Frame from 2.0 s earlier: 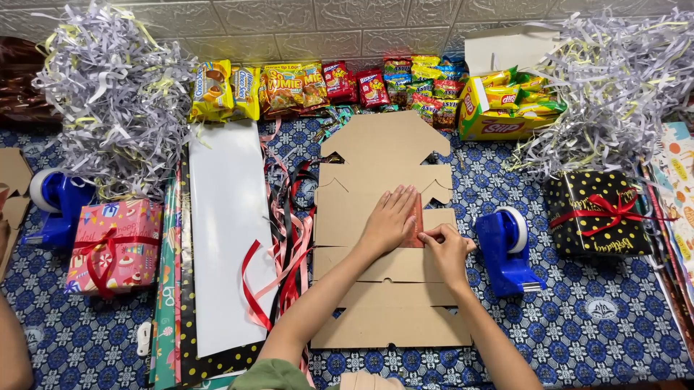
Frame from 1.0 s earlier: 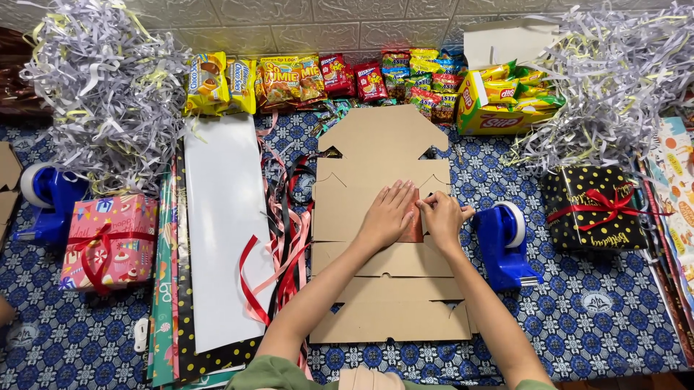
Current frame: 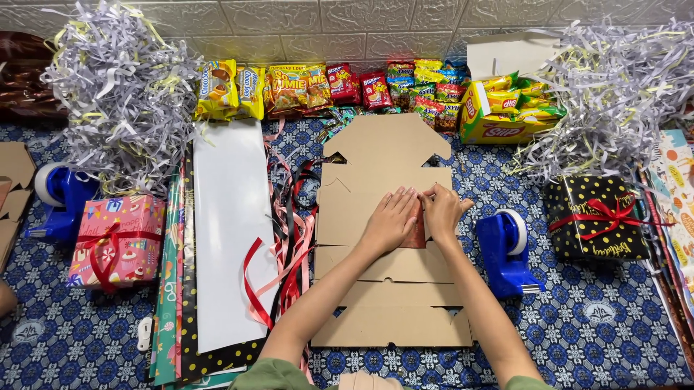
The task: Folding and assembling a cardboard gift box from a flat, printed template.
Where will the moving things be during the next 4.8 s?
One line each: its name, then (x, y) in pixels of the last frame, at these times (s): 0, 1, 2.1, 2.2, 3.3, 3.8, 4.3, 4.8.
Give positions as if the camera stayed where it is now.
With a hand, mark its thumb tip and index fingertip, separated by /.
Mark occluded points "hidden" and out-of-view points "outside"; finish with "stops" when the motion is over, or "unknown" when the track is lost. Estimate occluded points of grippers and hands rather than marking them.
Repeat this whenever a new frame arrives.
left hand: (415, 220)/(416, 197) (415, 220)/(417, 196) (416, 221)/(417, 196) (416, 221)/(417, 196) (414, 220)/(413, 195) (415, 220)/(413, 194) (412, 208)/(409, 211) (419, 224)/(423, 217)
right hand: (420, 197)/(426, 198) (421, 215)/(427, 217) (422, 246)/(429, 248) (421, 248)/(430, 247) (418, 205)/(423, 206) (420, 239)/(427, 240) (413, 250)/(434, 228) (442, 244)/(453, 236)

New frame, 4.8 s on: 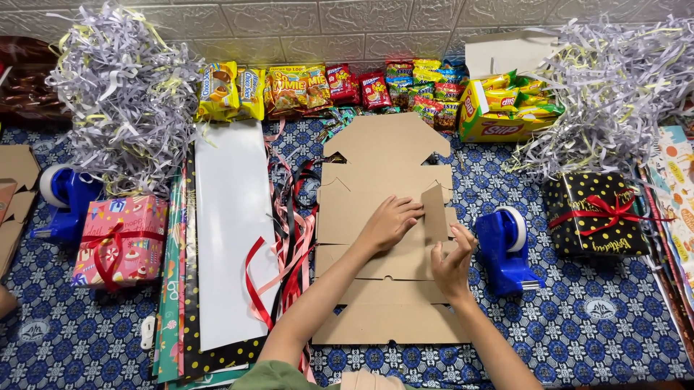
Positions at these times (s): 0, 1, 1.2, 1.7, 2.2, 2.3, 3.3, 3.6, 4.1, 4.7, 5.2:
left hand: (418, 222)/(423, 214) (408, 219)/(406, 197) (376, 214)/(368, 191) (340, 206)/(317, 188) (329, 203)/(324, 189) (329, 202)/(325, 189) (333, 215)/(327, 198) (333, 212)/(330, 202) (373, 227)/(345, 199) (376, 240)/(357, 211) (380, 242)/(359, 211)
right hand: (441, 241)/(452, 232) (408, 241)/(420, 215) (408, 241)/(420, 215) (364, 246)/(369, 217) (360, 231)/(363, 204) (359, 231)/(362, 204) (362, 225)/(357, 201) (360, 221)/(362, 197) (355, 224)/(358, 199) (376, 217)/(366, 199) (370, 213)/(373, 194)

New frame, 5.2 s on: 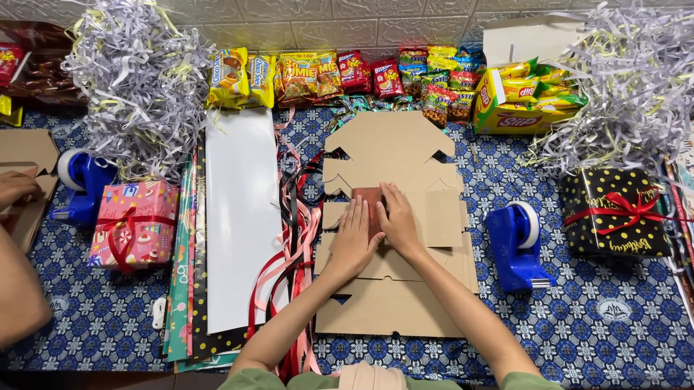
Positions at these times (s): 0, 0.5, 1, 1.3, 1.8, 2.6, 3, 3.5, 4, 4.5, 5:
left hand: (387, 234)/(366, 202) (387, 235)/(368, 203) (385, 243)/(359, 208) (382, 241)/(359, 209) (387, 243)/(360, 211) (374, 263)/(357, 244) (390, 263)/(361, 250) (390, 277)/(357, 254) (392, 278)/(358, 254) (391, 276)/(358, 256) (384, 276)/(359, 260)
right hand: (377, 204)/(381, 184) (376, 208)/(371, 186) (367, 209)/(363, 188) (367, 210)/(362, 188) (368, 210)/(362, 188) (362, 219)/(350, 219) (361, 227)/(353, 226) (365, 223)/(353, 216) (365, 217)/(355, 207) (364, 201)/(355, 191) (370, 235)/(355, 217)

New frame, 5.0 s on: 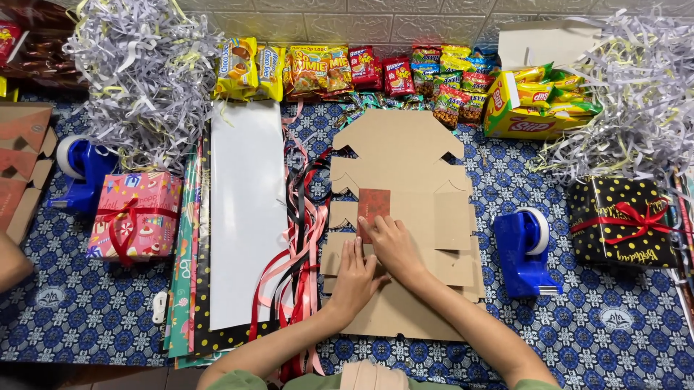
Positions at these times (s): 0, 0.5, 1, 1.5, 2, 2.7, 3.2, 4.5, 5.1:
left hand: (390, 278)/(366, 261) (388, 276)/(367, 261) (390, 279)/(366, 262) (390, 278)/(366, 262) (390, 277)/(367, 263) (383, 275)/(384, 262) (381, 276)/(387, 275) (380, 274)/(381, 269) (381, 275)/(382, 272)
right hand: (378, 237)/(363, 218) (383, 262)/(361, 232) (382, 227)/(360, 211) (381, 219)/(362, 201) (381, 206)/(361, 189) (380, 215)/(358, 202) (382, 226)/(357, 212) (382, 239)/(358, 226) (383, 207)/(360, 198)

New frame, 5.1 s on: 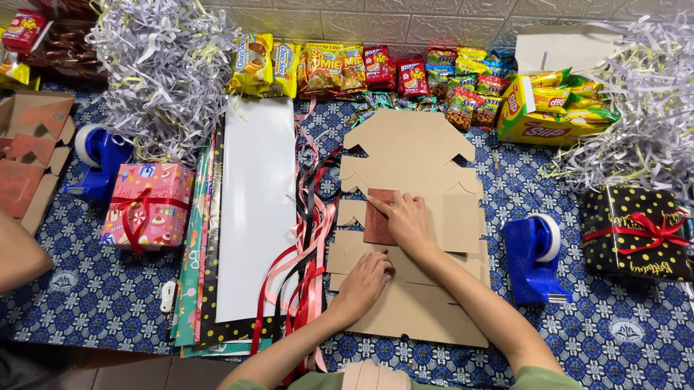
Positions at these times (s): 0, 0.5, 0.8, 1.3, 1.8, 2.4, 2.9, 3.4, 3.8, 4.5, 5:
left hand: (388, 276)/(390, 273) (389, 280)/(394, 267) (391, 281)/(395, 267) (393, 281)/(395, 268) (400, 281)/(395, 251) (402, 239)/(410, 211) (423, 212)/(429, 186) (432, 198)/(441, 181) (428, 198)/(443, 185) (430, 198)/(442, 186) (415, 192)/(420, 164)
right hand: (393, 208)/(371, 198) (394, 194)/(370, 183) (420, 187)/(418, 169) (370, 222)/(365, 202) (376, 213)/(367, 205) (420, 188)/(432, 169) (467, 183)/(481, 174) (470, 177)/(467, 174) (476, 177)/(462, 187) (473, 177)/(451, 176) (451, 177)/(438, 178)

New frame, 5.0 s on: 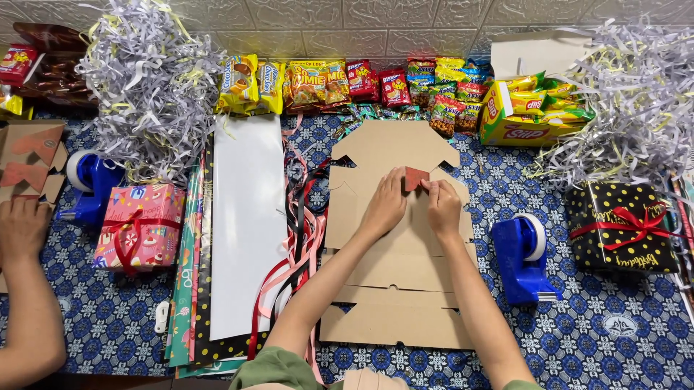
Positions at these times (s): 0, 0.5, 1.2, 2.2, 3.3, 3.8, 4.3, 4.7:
left hand: (400, 197)/(403, 170) (412, 206)/(419, 181) (416, 205)/(420, 181) (417, 205)/(419, 181) (417, 205)/(419, 181) (417, 205)/(420, 181) (401, 199)/(400, 171) (396, 197)/(391, 167)
right hand: (434, 181)/(422, 183) (419, 194)/(417, 196) (421, 207)/(429, 198) (421, 187)/(429, 177) (424, 211)/(429, 199) (422, 202)/(428, 191) (412, 187)/(419, 171) (406, 198)/(411, 181)

